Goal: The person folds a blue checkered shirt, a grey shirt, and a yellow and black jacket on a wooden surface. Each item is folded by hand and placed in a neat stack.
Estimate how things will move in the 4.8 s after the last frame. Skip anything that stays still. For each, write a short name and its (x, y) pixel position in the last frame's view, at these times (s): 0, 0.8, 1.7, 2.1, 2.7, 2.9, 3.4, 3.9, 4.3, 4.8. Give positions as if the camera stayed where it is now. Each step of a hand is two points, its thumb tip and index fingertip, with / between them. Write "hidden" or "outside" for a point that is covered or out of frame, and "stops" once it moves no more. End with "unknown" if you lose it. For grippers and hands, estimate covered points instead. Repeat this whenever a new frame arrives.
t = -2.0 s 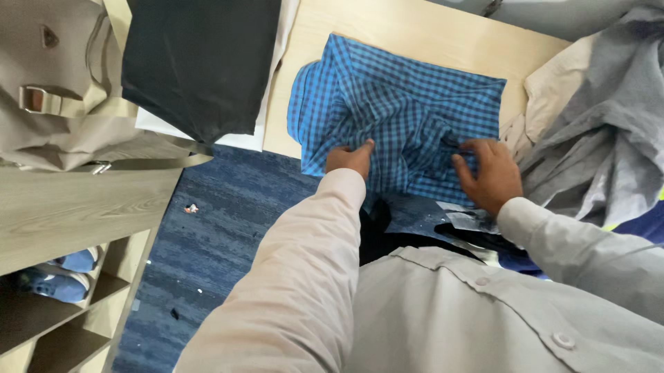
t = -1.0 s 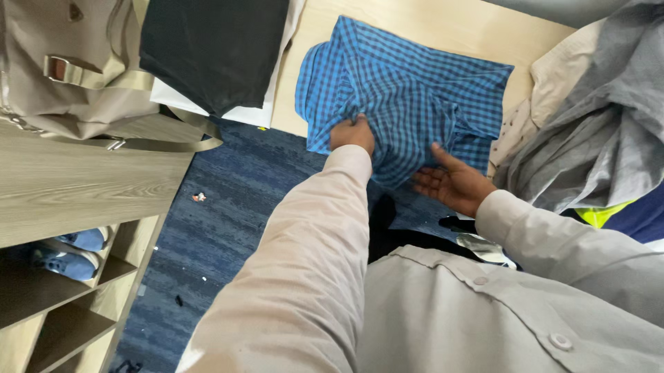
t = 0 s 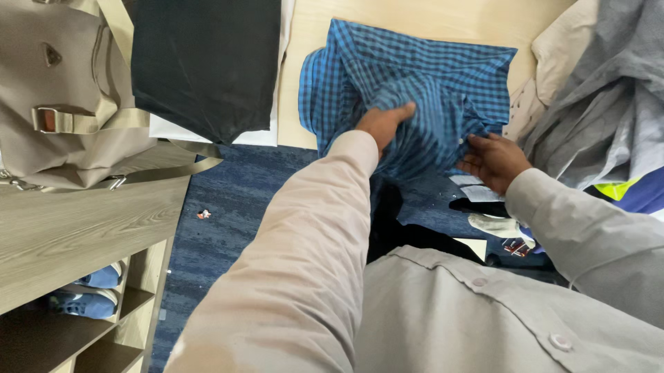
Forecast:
blue checkered shirt: (407, 98) (411, 90) (398, 87) (390, 93) (385, 92) (388, 101) (382, 101) (384, 94) (385, 89) (389, 90)
left hand: (410, 105)/(386, 114) (396, 64)/(409, 71) (391, 102)/(391, 111) (357, 104)/(350, 117) (423, 153)/(413, 153) (406, 141)/(396, 153) (400, 171)/(394, 172) (427, 159)/(395, 167) (443, 166)/(402, 158) (425, 139)/(434, 131)
right hand: (472, 136)/(464, 136) (453, 121)/(429, 130) (443, 123)/(447, 86) (442, 116)/(435, 125) (488, 91)/(447, 104) (495, 105)/(456, 112) (446, 50)/(427, 63) (376, 65)/(361, 77) (398, 82)/(384, 88) (453, 71)/(420, 90)

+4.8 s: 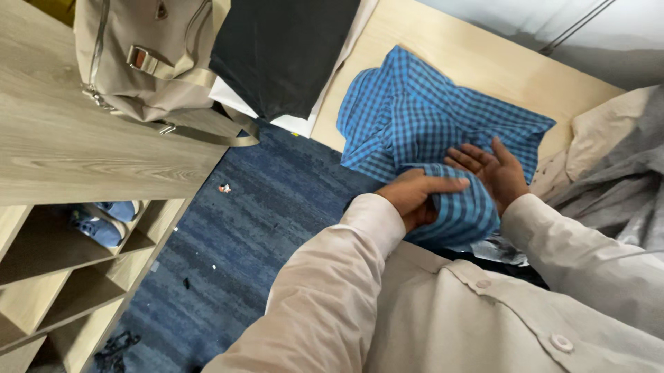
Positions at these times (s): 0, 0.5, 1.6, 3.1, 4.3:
blue checkered shirt: (441, 135) (435, 135) (435, 147) (430, 150) (431, 167)
left hand: (464, 181)/(470, 180) (459, 165)/(445, 164) (450, 135)/(444, 161) (426, 170)/(434, 108) (405, 128)/(408, 128)
right hand: (498, 140)/(462, 147) (502, 167)/(456, 188) (476, 132)/(454, 143) (482, 154)/(494, 151) (474, 154)/(481, 154)

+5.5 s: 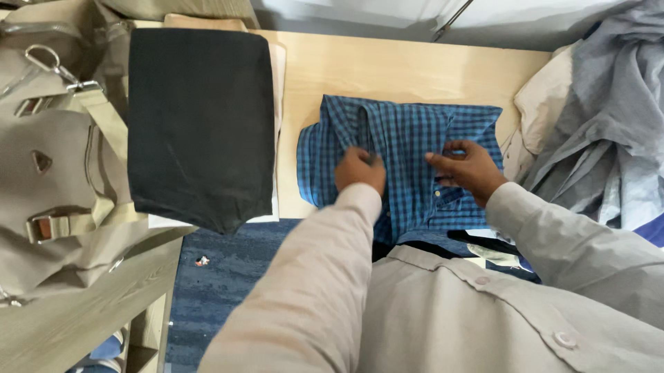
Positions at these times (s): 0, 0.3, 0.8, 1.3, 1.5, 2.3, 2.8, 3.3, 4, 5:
left hand: (378, 156)/(367, 157) (389, 192)/(373, 190) (401, 180)/(389, 192) (389, 176)/(386, 182) (410, 197)/(390, 197) (408, 211)/(390, 197) (419, 216)/(381, 193) (419, 221)/(424, 214) (394, 141)/(385, 142) (424, 181)/(408, 156)
right hand: (430, 157)/(444, 150) (425, 185)/(427, 180) (439, 166)/(431, 172) (432, 201)/(420, 202) (436, 194)/(427, 193) (445, 219)/(435, 211) (455, 209)/(451, 204) (457, 212)/(430, 178) (431, 175)/(434, 186) (487, 149)/(506, 147)

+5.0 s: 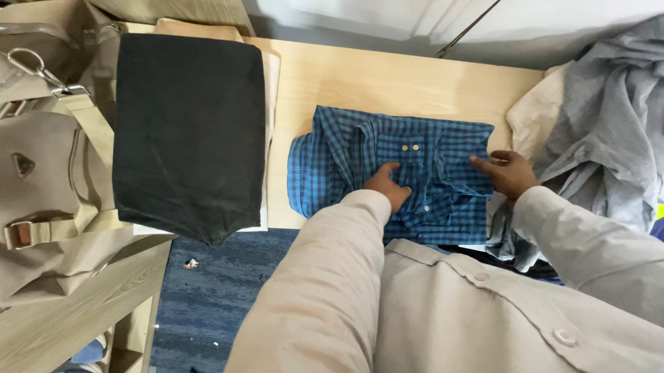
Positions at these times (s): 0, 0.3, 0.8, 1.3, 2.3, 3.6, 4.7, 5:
blue checkered shirt: (394, 174) (392, 176) (379, 186) (335, 263) (192, 218) (117, 89) (74, 89) (68, 65)
left hand: (410, 189)/(395, 164) (403, 188)/(389, 168) (375, 154)/(367, 150) (328, 189)/(386, 172) outside/(59, 195) (66, 123)/(76, 128) (165, 116)/(93, 56) (170, 152)/(82, 84)
right hand: (474, 160)/(493, 159) (461, 179)/(459, 175) (432, 194)/(422, 171) (455, 248)/(406, 243) outside/(321, 15) (193, 128)/(226, 140) (130, 85)/(115, 10) (126, 98)/(106, 14)

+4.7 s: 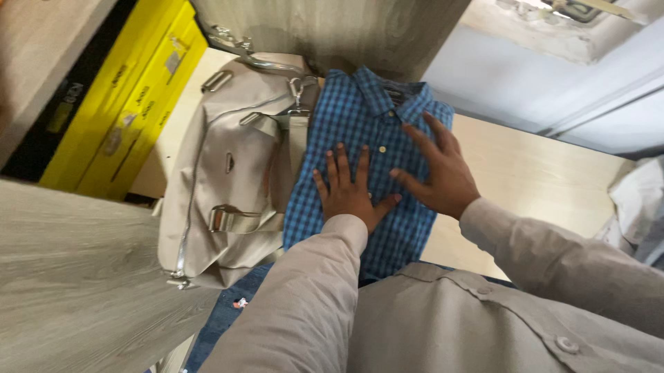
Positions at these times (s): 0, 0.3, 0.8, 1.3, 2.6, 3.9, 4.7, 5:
blue checkered shirt: (373, 171) (371, 154) (376, 171) stops
grey shirt: (641, 212) (641, 212) (641, 212) (641, 212) outside (604, 234) (563, 259) (565, 268)
left hand: (400, 198)/(364, 146) (395, 224)/(351, 162) (380, 244)/(342, 169) (382, 242)/(339, 170) (582, 266)/(552, 252) (646, 301)/(634, 259) (611, 224)/(577, 219) (641, 232)/(610, 234)
right hand: (400, 174)/(413, 128) (375, 178)/(380, 122) (375, 191)/(379, 123) (402, 217)/(405, 151) outside (647, 227)/(614, 231) (646, 239)/(617, 234) (628, 285)/(605, 246)

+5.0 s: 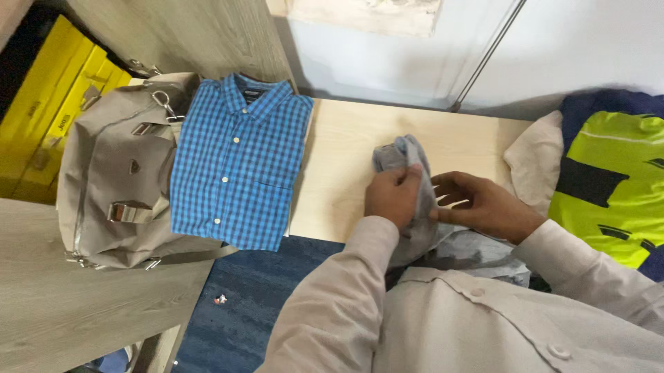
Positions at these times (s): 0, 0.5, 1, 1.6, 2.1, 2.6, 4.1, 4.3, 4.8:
grey shirt: (420, 212) (359, 258) (266, 367) (198, 335) (259, 327) (318, 288) (346, 273) (341, 272) (334, 273)
left hand: (420, 161)/(419, 171) (357, 217)/(347, 186) (343, 265)/(349, 249) (254, 209)/(270, 228) (310, 215)/(320, 248) (338, 230)/(319, 190) (346, 250)/(347, 252) (348, 250)/(349, 248) (335, 250)/(339, 242)
right hand: (437, 212)/(434, 185) (425, 232)/(410, 196) (399, 258)/(378, 221) (355, 287)/(356, 279) (384, 252)/(376, 239) (458, 213)/(448, 204) (456, 246)/(460, 266) (453, 242)/(447, 251) (442, 242)/(434, 252)

